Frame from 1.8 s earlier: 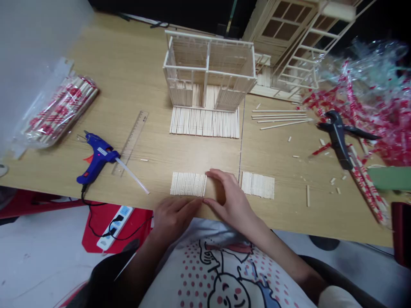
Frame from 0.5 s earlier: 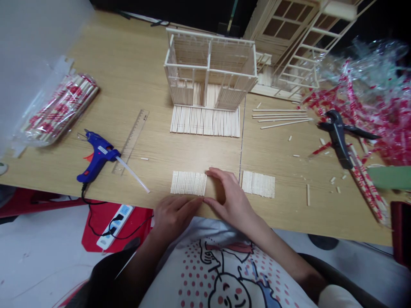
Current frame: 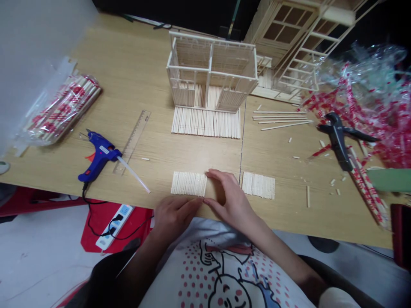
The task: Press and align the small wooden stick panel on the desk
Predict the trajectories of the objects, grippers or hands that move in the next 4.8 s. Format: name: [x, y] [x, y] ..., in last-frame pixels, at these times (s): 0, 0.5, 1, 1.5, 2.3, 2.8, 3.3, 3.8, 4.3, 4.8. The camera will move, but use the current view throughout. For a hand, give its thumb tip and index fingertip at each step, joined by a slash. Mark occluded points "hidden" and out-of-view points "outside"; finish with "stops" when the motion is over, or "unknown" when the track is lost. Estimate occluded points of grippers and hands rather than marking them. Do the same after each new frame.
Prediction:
small wooden stick panel: [189, 184] [189, 184] [189, 184] [189, 184] [189, 184] [189, 184] [188, 186] [188, 186] [190, 186] [189, 196]
left hand: [197, 204]/[202, 200] [196, 204]/[202, 200] [195, 205]/[201, 201] [194, 205]/[198, 201] [194, 204]/[198, 201] [194, 204]/[198, 201] [173, 203]/[169, 196] [182, 202]/[173, 185] [171, 203]/[161, 191] [158, 213]/[145, 203]
right hand: [206, 198]/[208, 173] [206, 199]/[206, 171] [205, 199]/[205, 171] [204, 199]/[202, 171] [203, 199]/[203, 172] [203, 199]/[202, 173] [202, 202]/[205, 174] [196, 204]/[200, 171] [185, 205]/[182, 171] [183, 220]/[175, 182]

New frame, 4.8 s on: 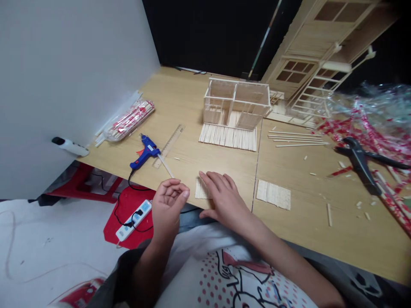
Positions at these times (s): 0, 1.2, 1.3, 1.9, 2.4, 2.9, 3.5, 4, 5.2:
small wooden stick panel: [209, 189] [222, 190] [227, 186] [232, 176] [231, 177] [230, 172] [221, 173] [219, 174] [223, 181]
left hand: [189, 191]/[179, 183] [187, 185]/[181, 180] [194, 184]/[188, 180] [218, 183]/[215, 179] [212, 165]/[232, 162] [203, 159]/[228, 156] [196, 163]/[223, 159] [196, 164]/[220, 160] [199, 164]/[215, 161]
right hand: [202, 212]/[200, 175] [218, 202]/[226, 160] [222, 198]/[234, 154] [230, 190]/[250, 140] [224, 191]/[233, 148] [262, 179]/[261, 165] [247, 178]/[240, 169] [239, 178]/[235, 176] [237, 182]/[235, 170]

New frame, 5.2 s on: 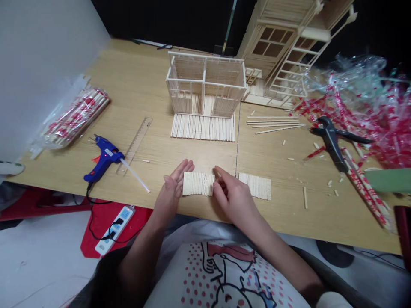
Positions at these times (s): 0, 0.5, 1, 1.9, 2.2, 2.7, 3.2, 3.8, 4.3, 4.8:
left hand: [166, 171]/[188, 161] [196, 198]/[189, 164] [189, 193]/[188, 164] [202, 193]/[206, 165] [202, 193]/[207, 167] [202, 193]/[206, 165] [203, 193]/[204, 163] [202, 191]/[203, 164] [240, 205]/[245, 180] [245, 200]/[244, 177]
right hand: [215, 183]/[212, 168] [214, 197]/[212, 168] [213, 194]/[210, 167] [214, 193]/[212, 166] [214, 194]/[212, 167] [215, 193]/[211, 166] [214, 193]/[211, 166] [216, 193]/[212, 171] [287, 200]/[292, 190] [289, 196]/[290, 194]

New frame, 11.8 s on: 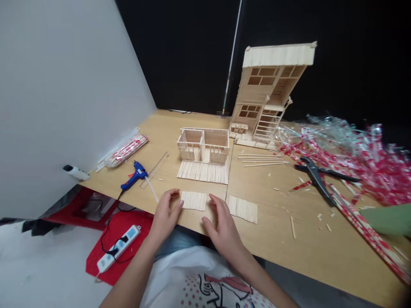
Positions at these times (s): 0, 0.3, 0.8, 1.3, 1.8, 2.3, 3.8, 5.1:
right hand: [206, 218]/[209, 196] [208, 221]/[208, 197] [209, 217]/[210, 196] [205, 211]/[210, 192] [204, 207]/[209, 188] [204, 206]/[209, 187] [197, 210]/[200, 182] [198, 208]/[197, 183]

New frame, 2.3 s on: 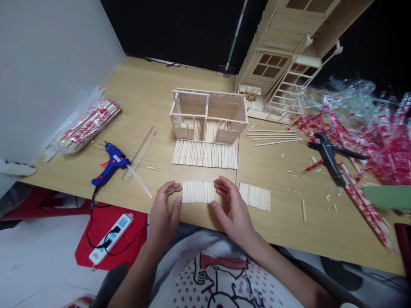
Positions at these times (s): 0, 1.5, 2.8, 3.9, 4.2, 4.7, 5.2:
right hand: [214, 201]/[220, 179] [205, 206]/[208, 174] [205, 202]/[203, 174] [205, 203]/[202, 175] [203, 204]/[201, 175] [202, 204]/[200, 175] [189, 205]/[185, 174]

